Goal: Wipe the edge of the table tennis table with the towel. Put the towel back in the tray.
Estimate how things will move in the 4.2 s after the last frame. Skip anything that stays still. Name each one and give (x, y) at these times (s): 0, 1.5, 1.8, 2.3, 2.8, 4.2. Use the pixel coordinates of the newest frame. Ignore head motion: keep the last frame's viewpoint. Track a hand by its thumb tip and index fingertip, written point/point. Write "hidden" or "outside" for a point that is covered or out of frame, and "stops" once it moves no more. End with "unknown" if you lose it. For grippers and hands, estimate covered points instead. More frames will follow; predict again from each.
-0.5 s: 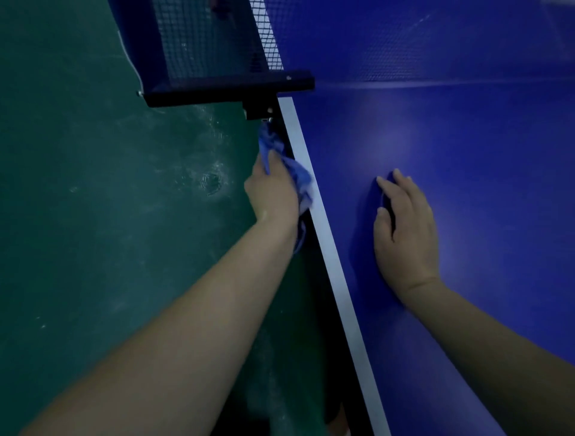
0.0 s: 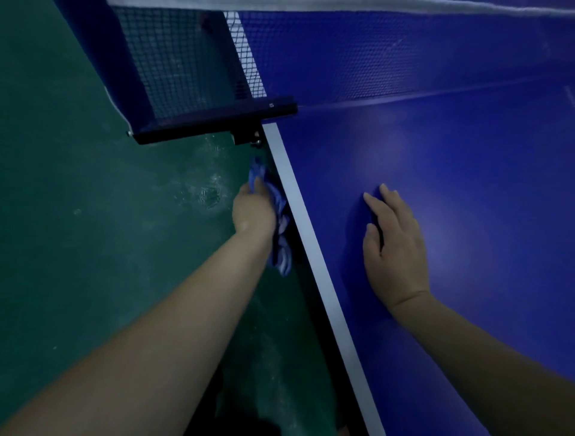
blue towel: (275, 214) (269, 150) (214, 174) (244, 278) (246, 399) outside
left hand: (258, 180)/(256, 186) (295, 140)/(305, 119) (224, 170)/(224, 156) (250, 273)/(245, 239) (271, 392)/(267, 331) outside
right hand: (374, 225)/(370, 195) (372, 224)/(370, 197) (372, 226)/(370, 197) (372, 228)/(373, 199) (404, 412)/(392, 371) unknown

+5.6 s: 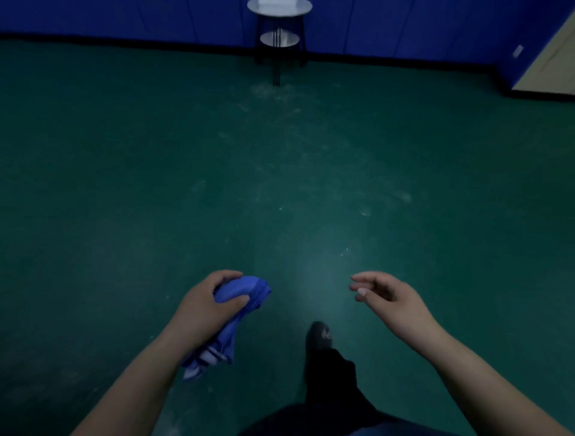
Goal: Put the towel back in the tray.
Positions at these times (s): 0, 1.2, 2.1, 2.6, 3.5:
blue towel: (230, 316) (199, 88) (210, 24) (231, 4) outside
left hand: (244, 300)/(241, 278) (207, 82)/(204, 74) (215, 19)/(213, 16) (236, 0)/outside outside
right hand: (359, 293)/(352, 282) (264, 81)/(260, 74) (257, 12)/(254, 8) (270, 3)/outside outside

